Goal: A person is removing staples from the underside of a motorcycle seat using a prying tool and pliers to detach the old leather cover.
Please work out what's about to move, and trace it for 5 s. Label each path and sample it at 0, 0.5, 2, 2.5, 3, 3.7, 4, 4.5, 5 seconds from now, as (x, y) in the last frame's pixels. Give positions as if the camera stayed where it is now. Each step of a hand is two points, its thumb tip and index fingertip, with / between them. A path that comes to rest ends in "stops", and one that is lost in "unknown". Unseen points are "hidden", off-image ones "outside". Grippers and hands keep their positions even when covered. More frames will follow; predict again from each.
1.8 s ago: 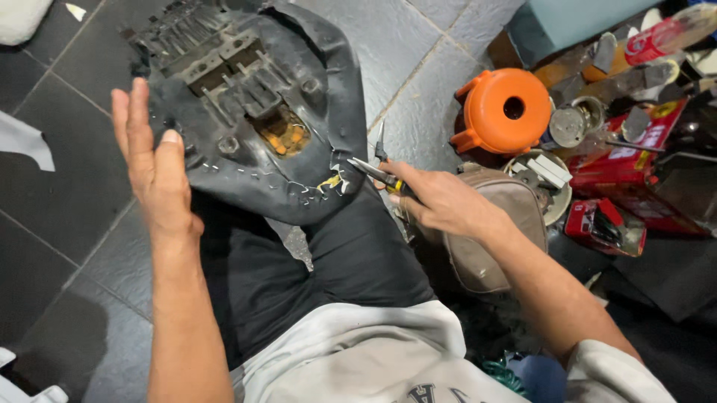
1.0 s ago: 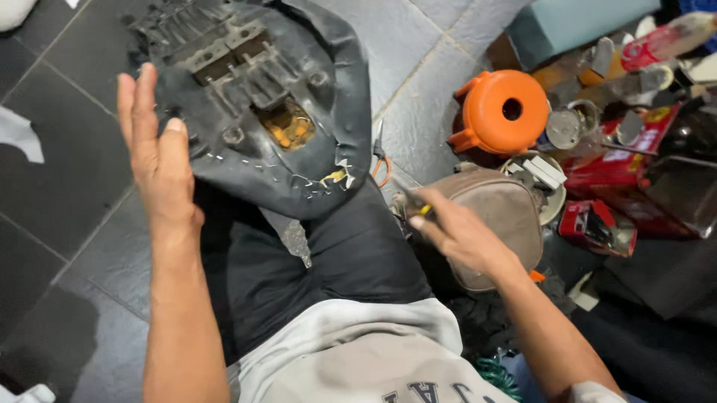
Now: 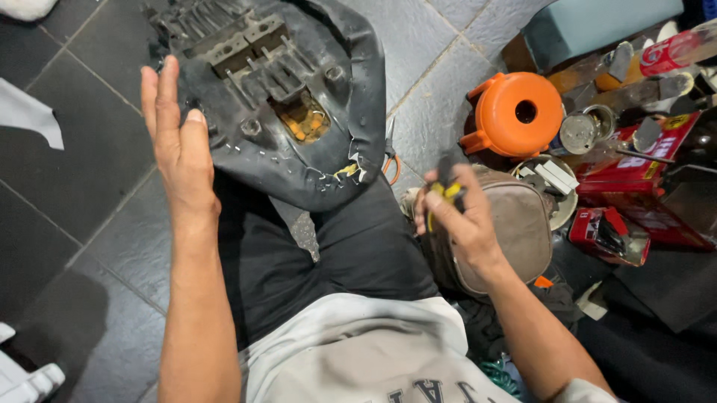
black motorcycle seat: (276, 90) (274, 86) (318, 83) (326, 77) (333, 77) (327, 82) (316, 80) (319, 84) (326, 88)
yellow and black needle-nose pliers: (446, 190) (398, 186) (444, 215) (447, 201) (448, 198) (431, 218) (425, 211) (434, 228) (423, 238)
left hand: (192, 123)/(171, 70) (376, 180)/(353, 170) (391, 166)/(414, 138) (410, 156)/(406, 153) (412, 158)/(414, 152) (407, 189)/(404, 172) (396, 166)/(389, 166) (403, 182)/(394, 182) (396, 134)/(428, 124)
right hand: (426, 208)/(423, 192) (396, 211)/(391, 186) (438, 242)/(427, 212) (436, 223)/(437, 188) (436, 215)/(439, 178) (432, 251)/(422, 221) (419, 239)/(416, 205) (429, 256)/(415, 227) (417, 269)/(403, 238)

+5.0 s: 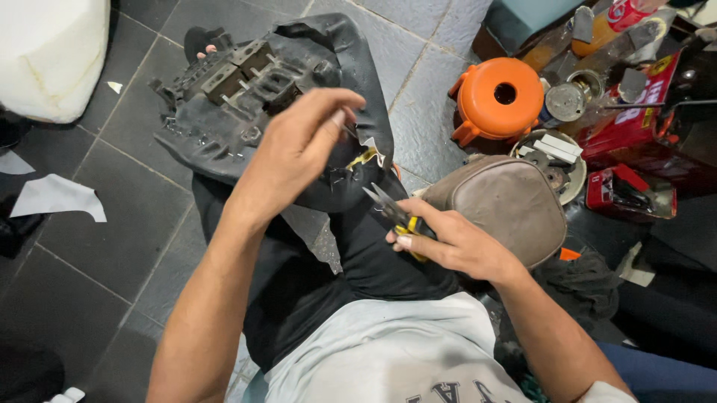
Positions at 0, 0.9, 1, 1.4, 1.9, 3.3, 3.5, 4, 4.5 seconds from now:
black motorcycle seat: (272, 103) (278, 92) (281, 91) (284, 91) (289, 92) (268, 85) (266, 83) (261, 70) (255, 89)
yellow and black needle-nose pliers: (401, 219) (380, 208) (375, 211) (389, 218) (387, 214) (367, 214) (367, 206) (370, 222) (362, 214)
left hand: (339, 127)/(365, 113) (301, 118)/(311, 101) (302, 123)/(312, 104) (343, 170)/(348, 155) (335, 161)/(353, 143) (271, 129)/(283, 100) (276, 128)/(287, 98) (271, 120)/(279, 91) (274, 141)/(283, 115)
right hand: (401, 248)/(384, 223) (373, 229)/(368, 212) (372, 237)/(371, 215) (388, 245)/(376, 224) (380, 236)/(378, 218) (362, 236)/(355, 217) (360, 229)/(357, 210) (361, 243)/(363, 217) (356, 230)/(348, 217)

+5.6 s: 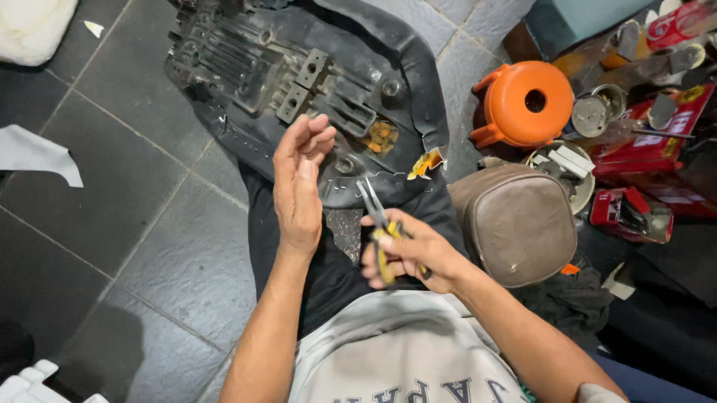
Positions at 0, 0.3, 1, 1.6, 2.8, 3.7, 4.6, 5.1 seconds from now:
black motorcycle seat: (311, 92) (301, 95) (289, 94) (308, 98) (327, 107) (328, 113) (325, 88) (198, 170)
yellow and black needle-nose pliers: (383, 226) (382, 230) (370, 234) (403, 233) (442, 217) (450, 192) (471, 141) (388, 206)
left hand: (307, 167)/(305, 125) (297, 171)/(295, 128) (292, 179)/(291, 131) (346, 170)/(347, 135) (427, 236)/(435, 215) (424, 236)/(441, 213) (216, 125)/(224, 128) (167, 313)/(174, 280)
right hand: (379, 246)/(367, 228) (372, 255)/(369, 229) (368, 255)/(358, 236) (397, 249)/(386, 229) (443, 243)/(433, 209) (466, 216)/(459, 191) (454, 152)/(466, 130) (387, 212)/(388, 200)

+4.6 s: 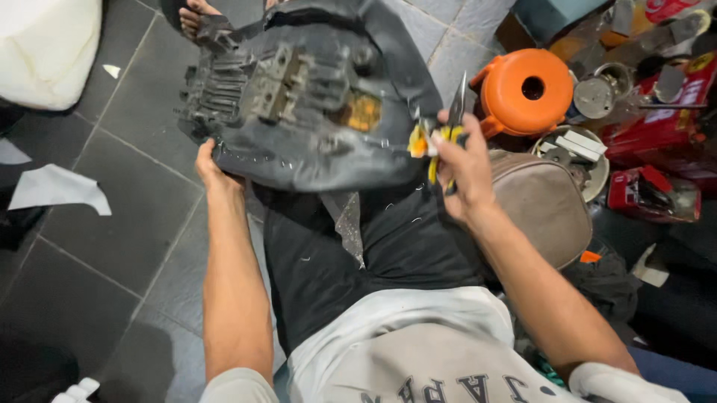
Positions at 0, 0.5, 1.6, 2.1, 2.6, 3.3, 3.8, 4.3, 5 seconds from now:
black motorcycle seat: (308, 98) (200, 187) (148, 262) (168, 252) (202, 245) (255, 246) (251, 241) (288, 238) (279, 236)
yellow and black needle-nose pliers: (450, 132) (376, 203) (425, 182) (449, 224) (431, 246) (442, 211) (453, 208) (450, 214) (441, 223)
left hand: (215, 144)/(224, 146) (178, 323)/(184, 292) (142, 402)/(121, 398) (194, 364)/(176, 354) (217, 356)/(197, 334) (307, 337)/(286, 346) (149, 179)/(142, 176) (201, 228)/(187, 216) (205, 228)/(184, 216)
right hand: (434, 145)/(445, 122) (373, 209)/(376, 197) (436, 168)/(426, 166) (441, 239)/(429, 220) (428, 269)/(417, 260) (450, 235)/(459, 224) (443, 226)/(438, 213) (448, 236)/(451, 230) (444, 246)/(443, 227)

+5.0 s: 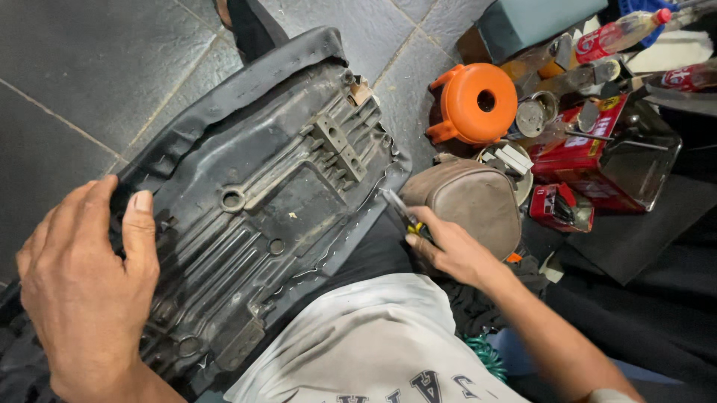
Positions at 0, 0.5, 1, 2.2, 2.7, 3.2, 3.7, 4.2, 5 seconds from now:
black motorcycle seat: (241, 224) (211, 237) (212, 223) (203, 226) (193, 230) (190, 237) (190, 237) (192, 237) (188, 244)
yellow and black needle-nose pliers: (410, 221) (407, 226) (394, 221) (381, 240) (373, 250) (374, 249) (376, 235) (382, 248) (367, 276)
left hand: (143, 207)/(112, 189) (133, 188)/(111, 176) (134, 155)/(120, 145) (162, 138)/(143, 130) (159, 140)/(142, 136) (160, 141)/(146, 144) (161, 137)/(149, 146) (160, 134)/(146, 134) (162, 135)/(148, 132)
right hand: (412, 244)/(411, 225) (402, 248)/(396, 232) (391, 239)/(386, 224) (377, 263)/(372, 251) (369, 272)/(361, 257) (372, 276)/(369, 260) (377, 261)/(378, 239) (379, 273)/(371, 254) (365, 300)/(368, 280)

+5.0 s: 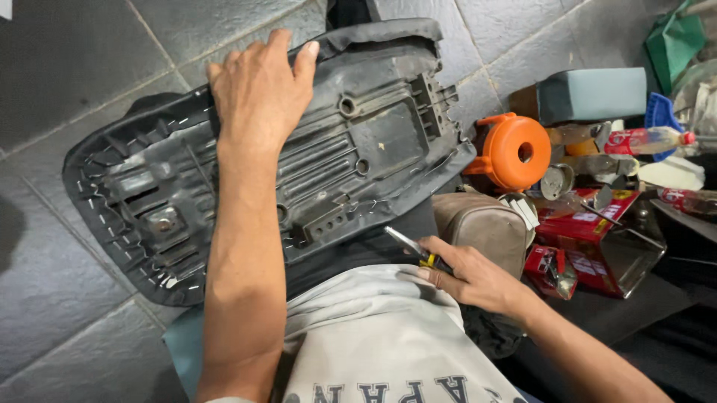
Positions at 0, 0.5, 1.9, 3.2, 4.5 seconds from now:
black motorcycle seat: (276, 163) (276, 159) (279, 160) (282, 156) outside
yellow and black needle-nose pliers: (423, 255) (398, 238) (388, 237) (395, 261) hidden
left hand: (313, 52)/(288, 45) (315, 53)/(287, 46) (308, 51)/(286, 47) (305, 51)/(282, 41) outside
right hand: (419, 275)/(419, 260) (399, 265)/(395, 247) (382, 260)/(371, 247) (401, 281)/(378, 272) outside

